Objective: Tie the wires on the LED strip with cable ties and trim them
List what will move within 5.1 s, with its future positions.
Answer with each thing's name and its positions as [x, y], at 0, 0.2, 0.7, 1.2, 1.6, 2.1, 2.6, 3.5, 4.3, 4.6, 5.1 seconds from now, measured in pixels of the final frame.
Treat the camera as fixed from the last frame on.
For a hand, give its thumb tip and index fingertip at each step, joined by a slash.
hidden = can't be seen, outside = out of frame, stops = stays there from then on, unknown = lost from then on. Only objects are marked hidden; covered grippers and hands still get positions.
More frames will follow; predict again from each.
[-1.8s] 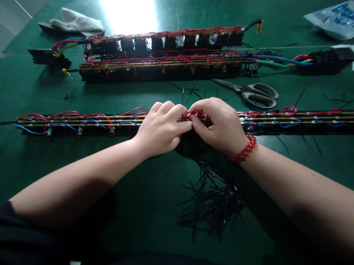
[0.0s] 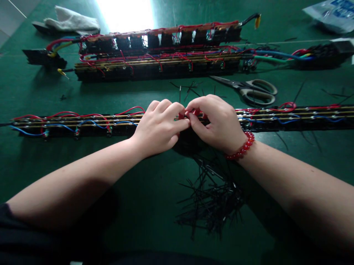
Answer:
left hand: [175, 126]/[184, 124] [175, 126]/[185, 124] [175, 127]/[185, 125] [174, 126]/[184, 125] [175, 126]/[184, 124] [175, 126]/[184, 124] [174, 126]/[184, 124] [179, 122]/[179, 122] [173, 122]/[177, 124] [171, 124]/[173, 126] [174, 127]/[173, 133]

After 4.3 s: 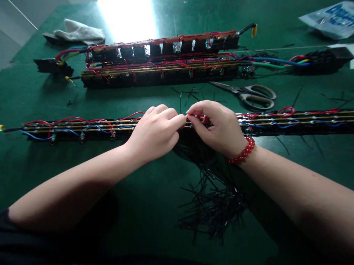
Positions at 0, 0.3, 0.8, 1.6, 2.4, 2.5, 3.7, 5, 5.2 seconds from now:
black cable tie: [186, 116] [184, 117] [185, 121] [185, 120] [184, 121] [184, 121] [186, 122] [185, 125] [184, 125]
left hand: [174, 126]/[177, 128] [172, 129]/[174, 130] [174, 132]/[174, 137] [181, 128]/[179, 130] [184, 124]/[182, 127] [183, 124]/[180, 128] [184, 123]/[181, 127] [179, 125]/[182, 129] [180, 126]/[182, 129]
right hand: [190, 116]/[187, 115] [190, 116]/[186, 116] [190, 118]/[184, 120] [190, 118]/[184, 119] [189, 120]/[184, 119] [188, 121]/[184, 118] [189, 126]/[192, 132] [186, 129]/[182, 127] [185, 129]/[182, 128]

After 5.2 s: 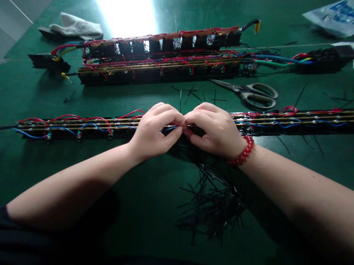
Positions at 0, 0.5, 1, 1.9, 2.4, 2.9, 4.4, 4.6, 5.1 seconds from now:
left hand: [179, 125]/[182, 128] [179, 125]/[182, 128] [180, 126]/[183, 128] [181, 125]/[183, 124] [180, 130]/[185, 130] [188, 139]/[186, 142] [183, 135]/[172, 141] [183, 138]/[172, 143] [183, 141]/[169, 146]

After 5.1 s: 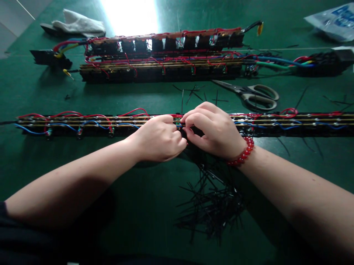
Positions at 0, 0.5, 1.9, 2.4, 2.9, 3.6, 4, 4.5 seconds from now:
long black LED strip with red and blue wires: [245, 124] [244, 124] [252, 124] [263, 122] [268, 123] [285, 123] stops
left hand: [184, 140]/[169, 145] [197, 155]/[178, 148] [178, 125]/[185, 113] [174, 120]/[177, 111] [176, 123]/[181, 113] [181, 128]/[178, 107] [178, 126]/[173, 115] [177, 127]/[176, 114]
right hand: [187, 125]/[185, 129] [186, 125]/[183, 121] [188, 125]/[188, 118] [196, 123]/[185, 105] [184, 126]/[185, 114] [196, 121]/[186, 108] [188, 123]/[186, 113] [189, 124]/[189, 116]

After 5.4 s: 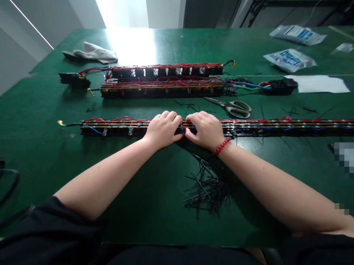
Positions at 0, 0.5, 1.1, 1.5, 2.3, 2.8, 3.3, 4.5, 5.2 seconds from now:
pile of black cable ties: [209, 191] [209, 191] [212, 182] [202, 174] [181, 160] [185, 153] stops
black cable tie: hidden hidden hidden hidden hidden hidden [187, 143] [201, 125] [193, 121]
left hand: [180, 132]/[177, 122] [185, 131]/[178, 120] [202, 163]/[212, 139] [200, 169]/[208, 145] [190, 136]/[195, 140] [180, 137]/[188, 135] [183, 145]/[183, 149] [183, 147]/[182, 151] [178, 110]/[175, 117]
right hand: [187, 128]/[186, 122] [196, 137]/[192, 122] [219, 208]/[230, 165] [199, 186]/[204, 147] [181, 152]/[176, 148] [183, 150]/[177, 138] [192, 141]/[190, 130] [201, 126]/[203, 128] [194, 126]/[192, 129]

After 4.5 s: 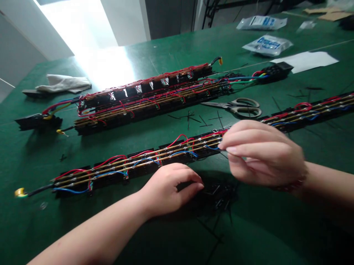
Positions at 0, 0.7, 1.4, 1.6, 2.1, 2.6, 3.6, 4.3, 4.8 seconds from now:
black cable tie: [226, 155] [204, 142] [197, 145] [195, 145] [194, 145] [194, 141] [196, 142] stops
left hand: [203, 183]/[202, 187] [177, 130]/[175, 138] [178, 136]/[182, 138] [180, 138]/[183, 139] [182, 136]/[184, 130] [186, 138]/[189, 137] [184, 142]/[192, 143] [185, 142]/[195, 144] [193, 145]/[197, 144]
right hand: [225, 154]/[234, 162] [207, 148]/[207, 154] [202, 149]/[203, 154] [200, 149]/[199, 152] [200, 149]/[198, 151] [203, 146]/[199, 147] stops

